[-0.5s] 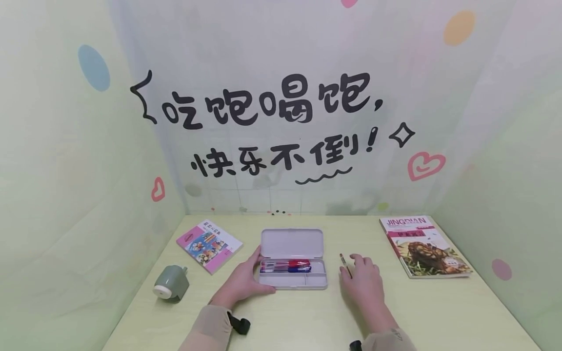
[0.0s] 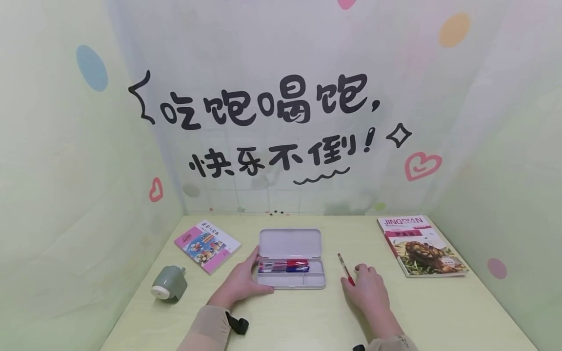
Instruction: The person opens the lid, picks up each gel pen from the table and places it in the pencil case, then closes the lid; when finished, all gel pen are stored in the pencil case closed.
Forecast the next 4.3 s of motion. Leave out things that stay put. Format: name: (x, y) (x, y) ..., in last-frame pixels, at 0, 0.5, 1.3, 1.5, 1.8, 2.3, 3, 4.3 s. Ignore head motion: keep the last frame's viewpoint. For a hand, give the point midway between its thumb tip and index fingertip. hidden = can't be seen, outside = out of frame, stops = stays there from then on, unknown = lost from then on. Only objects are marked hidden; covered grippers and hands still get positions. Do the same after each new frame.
red gel pen: (347, 270) (346, 270) (332, 260) (311, 257) (287, 258) (282, 260) (282, 261) hidden
right hand: (352, 276) (352, 282) (339, 269) (321, 265) (300, 263) (289, 263) (288, 262) (310, 229)

